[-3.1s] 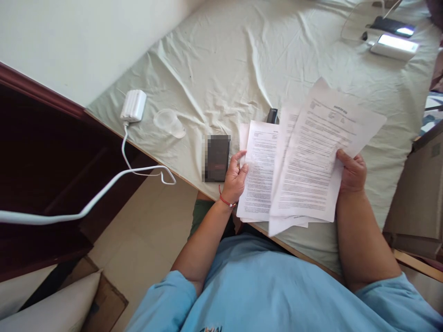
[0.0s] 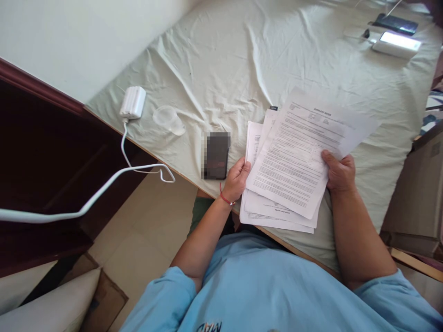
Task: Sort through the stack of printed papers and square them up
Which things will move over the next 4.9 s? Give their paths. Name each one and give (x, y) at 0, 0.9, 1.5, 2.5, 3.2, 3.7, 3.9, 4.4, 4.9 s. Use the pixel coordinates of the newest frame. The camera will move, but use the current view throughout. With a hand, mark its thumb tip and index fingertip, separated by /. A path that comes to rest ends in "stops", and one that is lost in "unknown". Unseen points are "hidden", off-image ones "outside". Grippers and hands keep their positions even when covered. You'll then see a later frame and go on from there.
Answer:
stack of printed papers: (296, 160) (294, 164) (290, 167) (292, 161) (290, 163) (288, 170) (286, 172) stops
left hand: (250, 162)/(257, 157) (248, 160)/(255, 159) (248, 160)/(254, 160) (247, 161)/(255, 159) (249, 161)/(256, 160) (248, 161)/(254, 161) (248, 161)/(255, 163) (247, 161)/(253, 167) (250, 162)/(255, 169)
right hand: (321, 152)/(326, 147) (319, 154)/(321, 149) (316, 154)/(317, 149) (319, 151)/(319, 147) (327, 147)/(324, 144) (322, 151)/(320, 148) (317, 154)/(317, 151) (311, 154)/(312, 148) (310, 155)/(310, 148)

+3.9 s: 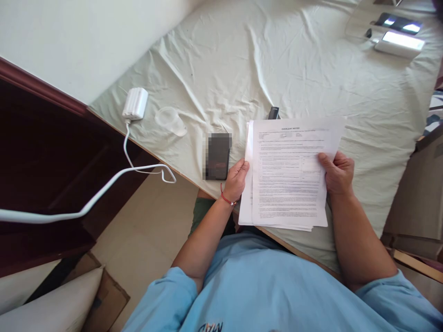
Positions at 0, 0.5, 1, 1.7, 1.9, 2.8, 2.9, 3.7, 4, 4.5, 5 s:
stack of printed papers: (287, 172) (287, 172) (285, 172) (281, 173) (280, 171) (332, 90) (307, 129) (294, 179) (286, 195) (282, 203) (287, 205)
left hand: (249, 161)/(256, 163) (249, 162)/(254, 168) (252, 163)/(256, 170) (252, 162)/(259, 160) (251, 163)/(257, 159) (276, 126)/(272, 119) (273, 133)/(270, 129) (265, 178)/(272, 177) (271, 186)/(274, 188) (272, 183)/(275, 185) (275, 167)/(279, 179)
right hand: (319, 154)/(318, 152) (312, 155)/(313, 149) (311, 155)/(312, 149) (315, 153)/(325, 141) (314, 152)/(324, 136) (336, 139)/(344, 116) (323, 148)/(329, 132) (315, 172)/(307, 171) (325, 163)/(342, 140) (291, 147)/(286, 156) (286, 148)/(283, 151)

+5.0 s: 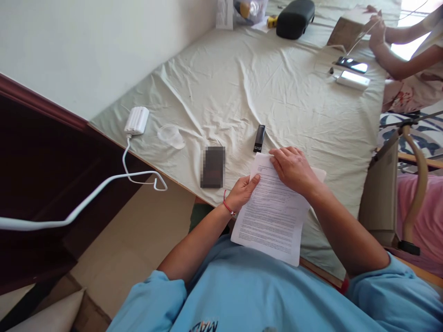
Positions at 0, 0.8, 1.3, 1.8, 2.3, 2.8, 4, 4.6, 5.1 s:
stack of printed papers: (273, 207) (269, 210) (273, 204) (277, 194) (275, 189) (275, 190) (266, 205) (265, 182) (267, 184)
left hand: (262, 175)/(266, 185) (252, 200)/(256, 204) (251, 195)/(257, 197) (253, 185)/(259, 188) (255, 189)/(257, 194) (254, 189)/(257, 195) (238, 211)/(243, 215) (239, 203)/(238, 213) (209, 176)/(209, 178)
right hand: (270, 159)/(269, 162) (263, 156)/(264, 163) (261, 157)/(262, 161) (264, 151)/(263, 155) (267, 145)/(266, 147) (266, 147)/(254, 147) (287, 195)/(284, 194) (289, 176)/(288, 183) (291, 179)/(293, 187)

